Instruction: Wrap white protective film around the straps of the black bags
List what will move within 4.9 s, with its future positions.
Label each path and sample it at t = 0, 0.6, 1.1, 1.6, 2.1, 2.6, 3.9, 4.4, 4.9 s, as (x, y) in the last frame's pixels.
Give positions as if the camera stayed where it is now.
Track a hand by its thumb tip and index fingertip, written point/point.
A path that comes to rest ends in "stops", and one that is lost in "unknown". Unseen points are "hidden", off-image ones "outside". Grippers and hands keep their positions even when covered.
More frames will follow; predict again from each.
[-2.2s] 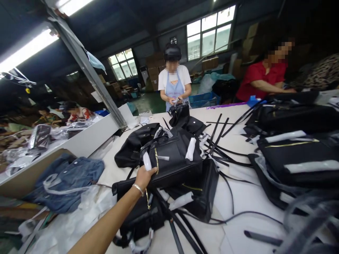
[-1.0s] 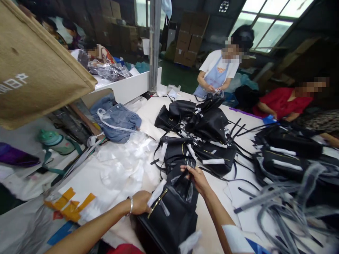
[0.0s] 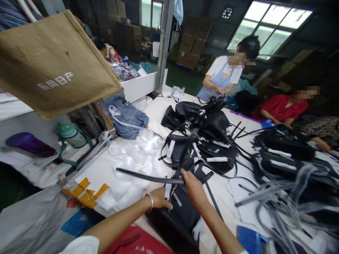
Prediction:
black bag with gold zipper and long straps: (179, 212) (179, 207) (179, 205) (198, 208) (192, 201) (196, 203) (197, 207) stops
right hand: (190, 181)/(182, 170) (164, 186)/(162, 176) (178, 221)/(175, 202) (168, 195)/(166, 191) (172, 173)/(170, 174) (157, 187)/(154, 187) unknown

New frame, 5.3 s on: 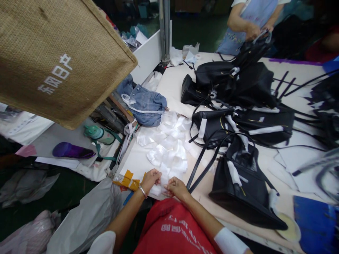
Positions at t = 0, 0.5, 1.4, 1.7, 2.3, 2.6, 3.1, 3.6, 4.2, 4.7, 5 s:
black bag with gold zipper and long straps: (244, 185) (244, 185) (244, 185) (244, 185) (245, 181) (245, 181) (244, 180) (248, 181) (255, 182) (260, 177) (258, 176)
translucent protective film sleeve: (164, 186) (171, 182) (178, 175) (178, 176) (177, 173) (180, 173) (184, 172) (187, 167) (202, 160) (210, 153) (204, 147)
left hand: (161, 173)/(160, 178) (169, 181)/(172, 180) (177, 172)/(176, 176) (175, 173)/(175, 174) (175, 169)/(175, 171) (179, 170)/(178, 171) (183, 168)/(182, 171) (182, 165)/(183, 168) (195, 160)/(195, 163) (203, 155)/(202, 157) (192, 149)/(192, 149)
right hand: (166, 184)/(169, 184) (174, 184)/(173, 184) (179, 176)/(180, 176) (184, 175)/(185, 179) (198, 168)/(200, 172) (197, 165)/(198, 168) (191, 169)/(191, 173) (197, 164)/(198, 166) (209, 162)/(205, 160) (214, 158)/(209, 155) (210, 150)/(211, 155)

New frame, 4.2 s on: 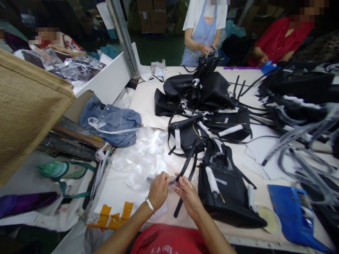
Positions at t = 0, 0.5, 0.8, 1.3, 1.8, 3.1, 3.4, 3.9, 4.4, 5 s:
black bag with gold zipper and long straps: (225, 189) (226, 183) (225, 183) (214, 188) (214, 188) (214, 188) (214, 188) (220, 188) (215, 190) (216, 191)
translucent protective film sleeve: (171, 181) (175, 174) (173, 165) (163, 160) stops
translucent protective film sleeve: hidden hidden hidden (141, 208) (152, 207) (154, 202) (161, 200) (156, 202) stops
left hand: (168, 179)/(170, 182) (176, 171)/(177, 173) (165, 166)/(166, 165) (138, 200)/(136, 205) (146, 193)/(146, 199) (152, 199)/(151, 201) (159, 199)/(161, 196) (156, 195)/(156, 197) (153, 194)/(154, 194) (156, 196)/(157, 195)
right hand: (182, 178)/(179, 175) (186, 172)/(182, 169) (184, 163)/(186, 167) (174, 176)/(177, 178) (160, 199)/(161, 201) (157, 200)/(157, 199) (164, 196)/(163, 203) (176, 203)/(180, 204) (177, 190)/(179, 187) (172, 190)/(174, 190)

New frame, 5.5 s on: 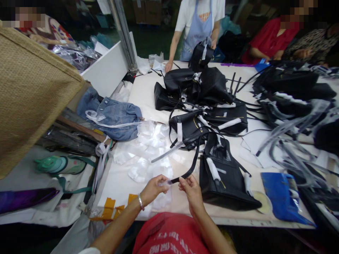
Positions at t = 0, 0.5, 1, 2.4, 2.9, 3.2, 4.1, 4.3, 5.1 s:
black bag with gold zipper and long straps: (225, 176) (228, 177) (233, 177) (238, 161) (229, 149) (224, 148) (220, 165) (226, 168) (307, 204)
translucent protective film sleeve: (167, 153) (167, 153) (167, 153) (167, 153) (167, 153) (167, 153) (219, 145) (227, 146) (201, 229)
translucent protective film sleeve: (168, 186) (171, 186) (173, 186) (199, 155) (193, 142) (187, 144) (221, 148) (229, 149) (224, 253)
left hand: (170, 188)/(169, 183) (173, 190)/(173, 183) (175, 179)/(174, 182) (197, 155)/(197, 159) (191, 141)/(192, 144) (185, 141)/(184, 143) (202, 155)/(199, 151) (192, 153)/(192, 152) outside
right hand: (181, 179)/(181, 179) (183, 177)/(183, 178) (180, 179)/(179, 179) (206, 148)/(201, 149) (199, 139)/(196, 141) (190, 140)/(190, 143) (239, 140)/(239, 139) (261, 142)/(261, 141) (245, 199)/(237, 192)

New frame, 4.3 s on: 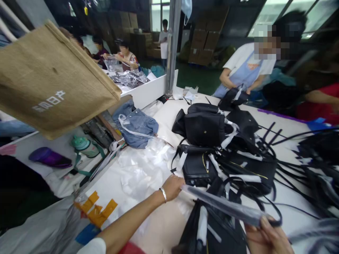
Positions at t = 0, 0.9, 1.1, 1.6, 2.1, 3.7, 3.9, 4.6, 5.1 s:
black bag with gold zipper and long straps: (215, 229) outside outside outside outside outside outside outside (239, 253)
translucent protective film sleeve: (222, 200) outside outside outside outside (200, 239) (197, 229) (195, 215) (202, 205)
translucent protective film sleeve: (224, 207) outside outside outside outside outside (212, 246) (207, 224) (216, 211)
left hand: (183, 188)/(184, 188) outside outside outside outside unknown
right hand: (264, 219)/(266, 217) outside outside outside/(197, 250) outside (234, 238)/(218, 232) (225, 229)/(213, 227) (218, 211)/(215, 212) (220, 209)/(217, 211)

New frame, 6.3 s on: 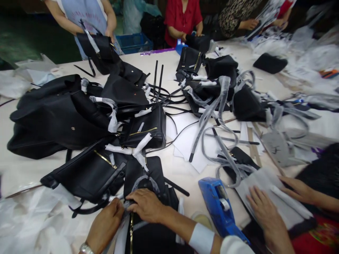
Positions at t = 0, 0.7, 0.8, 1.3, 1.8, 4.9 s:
black bag with gold zipper and long straps: (153, 227) (148, 241) (147, 241) (147, 245) (149, 242) (161, 152)
left hand: (120, 206)/(120, 212) (123, 205)/(123, 204) (122, 206)/(123, 204) (129, 201)/(129, 198) (130, 203)/(129, 203) unknown
right hand: (129, 210)/(124, 198) (141, 201)/(133, 196) (143, 199)/(134, 195) (144, 204)/(134, 195) (134, 204)/(131, 206) (267, 156)/(255, 154)

